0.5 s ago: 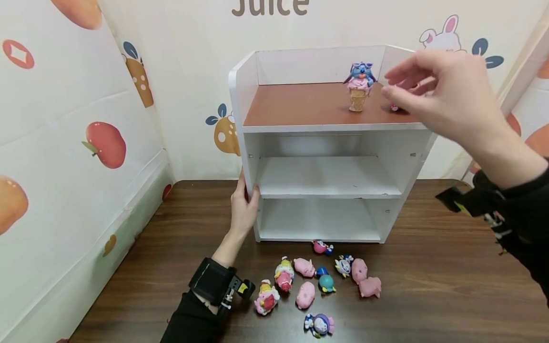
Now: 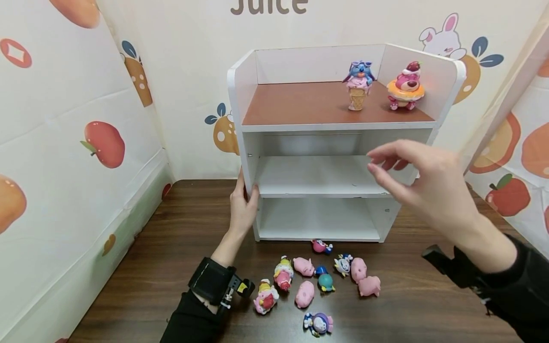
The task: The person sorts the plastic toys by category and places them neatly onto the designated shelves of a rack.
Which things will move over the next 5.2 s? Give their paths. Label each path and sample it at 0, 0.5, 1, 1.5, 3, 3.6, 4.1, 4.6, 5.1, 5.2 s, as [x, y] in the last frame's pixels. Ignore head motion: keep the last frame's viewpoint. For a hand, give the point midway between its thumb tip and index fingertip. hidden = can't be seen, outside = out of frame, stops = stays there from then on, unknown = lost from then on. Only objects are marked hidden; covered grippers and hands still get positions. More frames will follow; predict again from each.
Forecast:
left hand: [250, 174] [250, 174] [250, 174] [251, 174] [250, 175] [248, 203] [270, 240] [276, 285] [273, 299] [272, 300]
right hand: [375, 164] [406, 173] [431, 174] [413, 177] [398, 179] stops

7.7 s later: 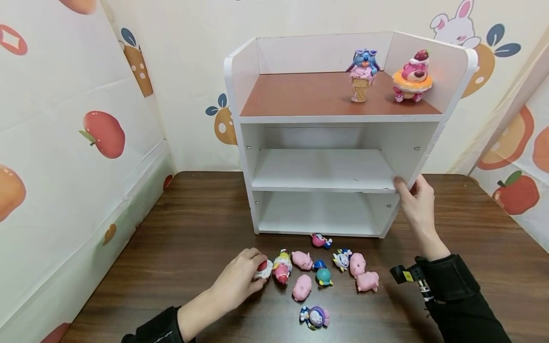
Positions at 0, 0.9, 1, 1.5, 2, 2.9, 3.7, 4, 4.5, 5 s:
yellow ice cream cone toy with white cream and red top: [263, 270] [277, 254] [279, 251] [292, 210] [304, 141] [309, 84] [318, 83] stops
left hand: [266, 273] [276, 259] [279, 255] [296, 216] [312, 148] [314, 82] [325, 73] [323, 77] [328, 59] [320, 47]

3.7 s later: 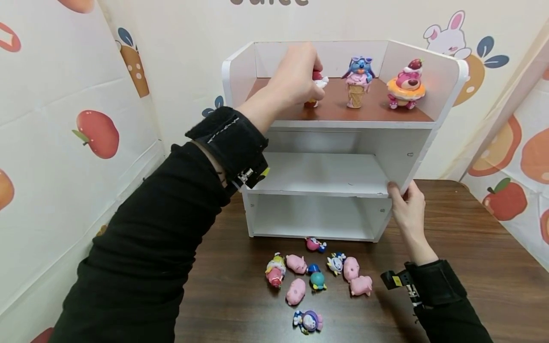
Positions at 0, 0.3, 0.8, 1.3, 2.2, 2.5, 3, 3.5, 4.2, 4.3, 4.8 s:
pink bear in yellow ice cream cone toy: [275, 271] [275, 271] [275, 271] [275, 271] [275, 271] [275, 271] [275, 271] [275, 275] [276, 273] [276, 273] [276, 256]
left hand: [322, 78] [320, 83] [326, 64] [318, 53] [324, 182] [315, 224] [294, 268] [282, 283] [280, 284] [281, 282] [281, 257]

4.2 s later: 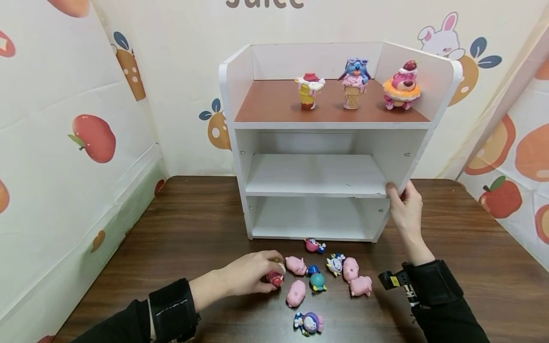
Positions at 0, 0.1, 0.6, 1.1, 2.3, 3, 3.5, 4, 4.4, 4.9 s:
pink bear in yellow ice cream cone toy: [275, 275] [276, 275] [275, 258] [274, 255] [276, 255] [273, 246] [271, 223] [268, 177] [266, 132] [263, 91]
left hand: [280, 286] [281, 284] [280, 259] [279, 254] [281, 255] [280, 242] [278, 214] unknown

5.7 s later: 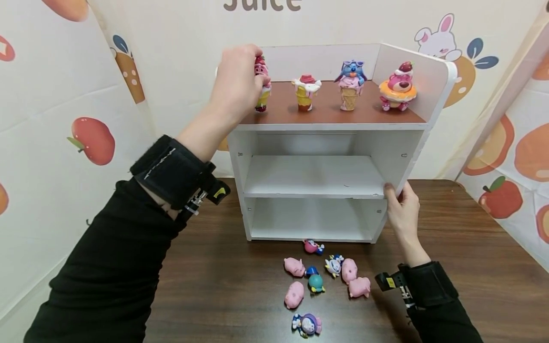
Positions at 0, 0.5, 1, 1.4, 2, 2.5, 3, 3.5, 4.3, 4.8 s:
left hand: [265, 65] [267, 67] [266, 61] [263, 62] [227, 114] [230, 152] [239, 166] [240, 170] stops
right hand: [392, 182] [392, 183] [392, 183] [392, 183] [391, 184] [391, 185] [391, 184] [392, 184] [392, 195] [386, 227]

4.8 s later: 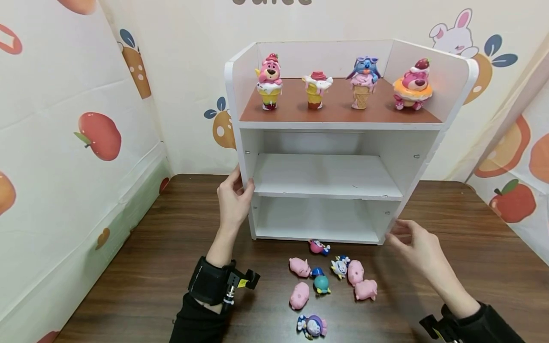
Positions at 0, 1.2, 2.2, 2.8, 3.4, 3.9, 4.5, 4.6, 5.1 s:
pink pig toy: [355, 272] [355, 273] [363, 255] [363, 262] [360, 270] [358, 269] [359, 266] stops
right hand: [395, 229] [357, 270] [365, 255] [364, 268] [366, 274] [365, 274] [355, 270] [354, 269] [356, 265]

